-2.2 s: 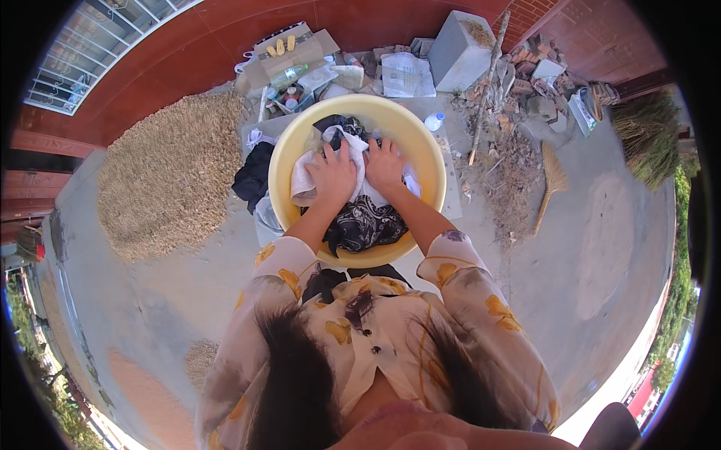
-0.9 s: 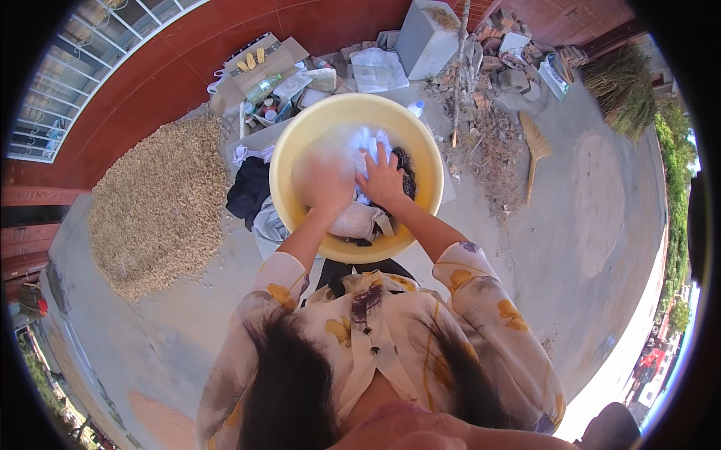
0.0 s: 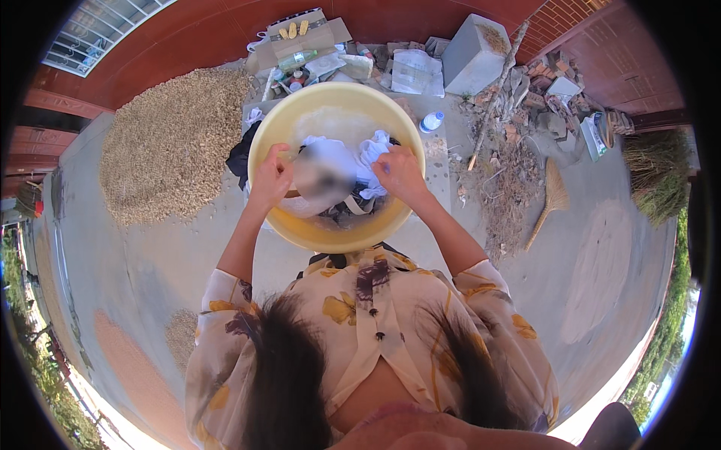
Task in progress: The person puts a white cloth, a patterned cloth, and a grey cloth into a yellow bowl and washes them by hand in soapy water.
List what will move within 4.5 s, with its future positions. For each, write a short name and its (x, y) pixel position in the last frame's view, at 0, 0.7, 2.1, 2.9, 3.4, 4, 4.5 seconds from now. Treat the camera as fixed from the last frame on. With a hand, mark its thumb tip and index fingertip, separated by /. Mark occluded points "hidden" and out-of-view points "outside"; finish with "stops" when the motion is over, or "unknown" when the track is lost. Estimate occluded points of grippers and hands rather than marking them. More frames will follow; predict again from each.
white cloth: (371, 161) (353, 172) (334, 157) (348, 179) (331, 177) (367, 196) (361, 188)
black patterned cloth: (357, 204) (356, 203) (341, 187) (347, 200) (342, 155) (334, 198) (324, 173)
beige-grey cloth: (310, 197) (328, 205) (317, 200) (322, 203) (309, 190) (294, 175) hidden
left hand: (290, 159)/(289, 152) (335, 148)/(328, 142) (308, 128)/(314, 136) (329, 156)/(326, 146) (310, 134)/(311, 143) (329, 159)/(327, 150) (307, 125)/(311, 140)
right hand: (375, 161)/(378, 158) (347, 144)/(351, 145) (344, 124)/(355, 138) (348, 152)/(350, 149) (353, 149)/(359, 148) (351, 155)/(354, 150) (353, 133)/(358, 137)

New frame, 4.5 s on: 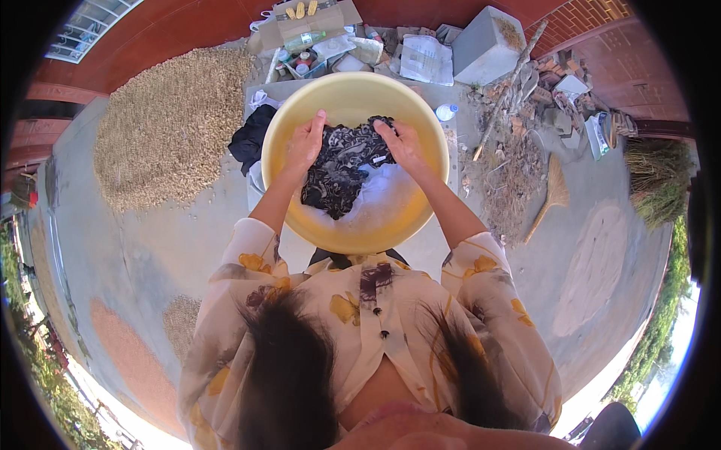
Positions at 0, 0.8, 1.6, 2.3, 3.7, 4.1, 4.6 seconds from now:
white cloth: (381, 184) (359, 142) (377, 147) (380, 146) (386, 161) stops
black patterned cloth: (342, 166) (355, 182) (357, 192) (350, 179) (364, 204) (357, 169) (375, 199)
beige-grey cloth: hidden hidden (320, 142) (335, 126) (328, 171) (328, 192) (347, 177)
left hand: (327, 115)/(329, 131) (346, 147)/(342, 140) (335, 163)/(319, 137) (329, 127)/(327, 118) (309, 145)/(309, 148) (359, 168)/(352, 138) (351, 141)/(349, 130)
right hand: (376, 127)/(379, 130) (366, 144)/(367, 139) (372, 160)/(381, 137) (388, 125)/(385, 134) (397, 134)/(393, 149) (370, 163)/(375, 138) (377, 127)/(375, 128)

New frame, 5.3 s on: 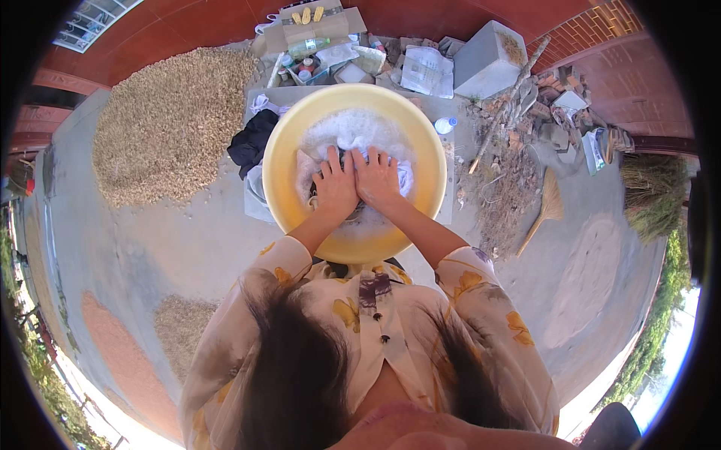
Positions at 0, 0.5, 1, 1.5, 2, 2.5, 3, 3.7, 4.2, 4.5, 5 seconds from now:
white cloth: (392, 173) (375, 165) (384, 176) (368, 186) (395, 198) (372, 184) (393, 159) (379, 190) (383, 162) (389, 181) (379, 190)
black patterned cloth: (344, 190) (344, 171) (350, 186) (337, 193) (352, 180) (335, 194) (345, 180) (346, 193) (347, 186) (365, 209) (344, 203)
beige-grey cloth: (310, 174) (341, 204) (324, 146) (326, 167) (320, 150) (322, 148) (324, 145) (325, 152) (327, 157) (338, 187) (314, 177)
left hand: (352, 180)/(344, 159) (337, 131)/(329, 139) (335, 179)/(327, 153) (343, 151)/(340, 141) (316, 161)/(303, 151) (341, 164)/(337, 148) (300, 139)/(302, 152) (339, 159)/(344, 138) (325, 147)/(325, 145) (333, 189)/(322, 181) (350, 166)/(346, 152)
right hand: (356, 173)/(358, 151) (362, 125)/(365, 134) (371, 178)/(376, 153) (356, 159)/(361, 146) (390, 165)/(400, 153) (359, 158)/(362, 150) (396, 162)/(397, 169) (365, 156)/(367, 147) (382, 143)/(381, 127) (400, 171)/(401, 158) (365, 153)/(369, 156)

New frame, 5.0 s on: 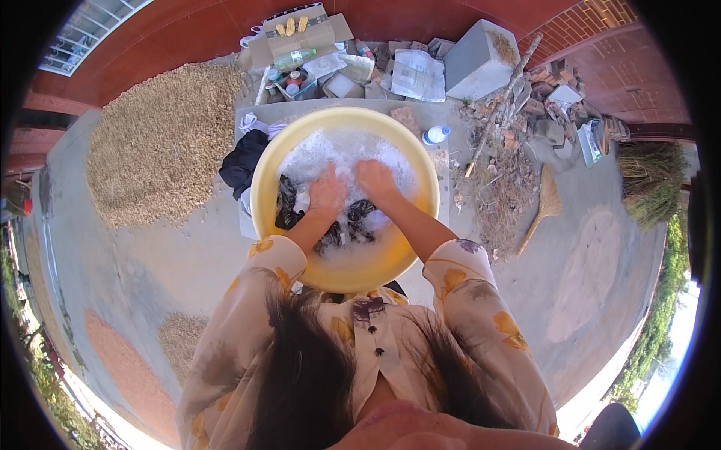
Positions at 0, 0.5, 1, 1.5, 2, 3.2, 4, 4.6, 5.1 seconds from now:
white cloth: (374, 208) (373, 187) (382, 170) (373, 174) (382, 190) (374, 195) (369, 188) (360, 187) (354, 191)
black patterned cloth: (339, 223) (337, 211) (331, 197) (346, 199) (325, 198) (301, 198) (321, 205) stops
beige-grey cloth: (306, 202) (300, 193) (311, 222) (330, 215) (335, 248) stops
left hand: (344, 185)/(339, 170) (296, 161)/(302, 172) (345, 207)/(343, 179) (328, 167)/(327, 167) (295, 214)/(286, 216) (255, 188)/(269, 188) (307, 165)/(316, 159) (330, 156)/(326, 144) (348, 163)/(344, 155)
right hand: (358, 171)/(362, 173) (385, 168)/(390, 180) (359, 193)/(363, 169) (374, 149)/(374, 142) (405, 195)/(407, 178) (401, 166)/(395, 165) (427, 174)/(425, 162) (381, 188)/(388, 169) (357, 171)/(366, 163)

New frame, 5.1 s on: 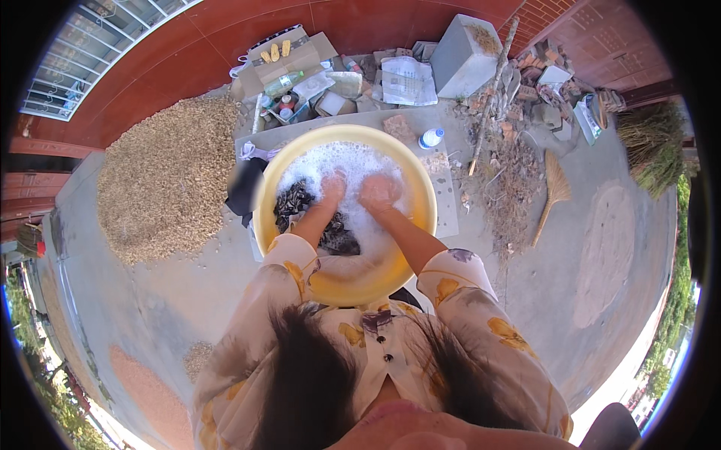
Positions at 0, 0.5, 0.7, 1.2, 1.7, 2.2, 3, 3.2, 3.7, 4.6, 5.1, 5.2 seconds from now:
white cloth: (356, 206) (352, 200) (351, 200) (334, 193) (380, 199) (346, 216) (358, 223) (351, 221) (383, 211) (356, 211) (350, 209) (351, 205)
black patterned cloth: (314, 217) (314, 217) (305, 203) (317, 216) (315, 202) (297, 212) (303, 207) (296, 217) (332, 216) (335, 192) (331, 218) (337, 218)
left hand: (346, 180)/(342, 172) (324, 199)/(319, 195) (342, 218)/(335, 193) (324, 172)/(327, 172) (338, 220)/(328, 198) (330, 185)/(329, 190) (339, 208)/(333, 189) (334, 199)/(334, 196) (310, 205)/(302, 194) (308, 162)/(316, 178) (336, 208)/(325, 189) (336, 201)/(329, 189)
right hand: (356, 186)/(363, 177) (384, 180)/(389, 171) (354, 202)/(361, 182) (349, 173)/(351, 168) (353, 218)/(354, 195) (347, 186)/(353, 186) (353, 198)/(355, 186) (354, 184)/(360, 186) (382, 195)/(381, 182) (363, 166)/(364, 167) (347, 193)/(353, 183) (349, 189)/(356, 185)

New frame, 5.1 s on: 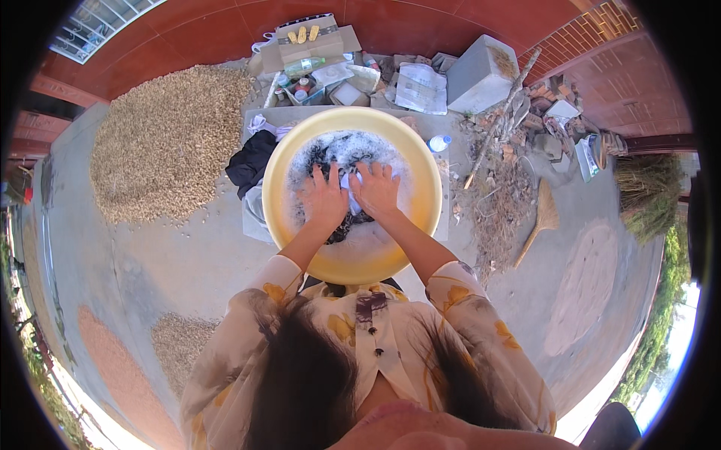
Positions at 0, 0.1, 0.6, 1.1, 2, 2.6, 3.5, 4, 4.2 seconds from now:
white cloth: (355, 193) (355, 191) (364, 180) (381, 180) (362, 200) (357, 194) (367, 208) (371, 196) (369, 190)
black patterned cloth: (336, 199) (340, 201) (337, 180) (328, 198) (327, 195) (325, 202) (321, 216) (321, 210) (329, 208)
left hand: (342, 190)/(334, 170) (342, 184)/(337, 172) (327, 145)/(327, 146) (343, 188)/(336, 164) (328, 196)/(320, 188) (338, 167)/(331, 168) (344, 181)/(341, 172) (309, 182)/(303, 177) (330, 200)/(321, 173)
right hand: (355, 177)/(362, 169) (357, 175)/(363, 173) (373, 161)/(375, 163) (356, 182)/(364, 172) (373, 191)/(381, 170) (361, 158)/(367, 160) (368, 181)/(370, 181) (393, 178)/(391, 175) (374, 197)/(382, 177)

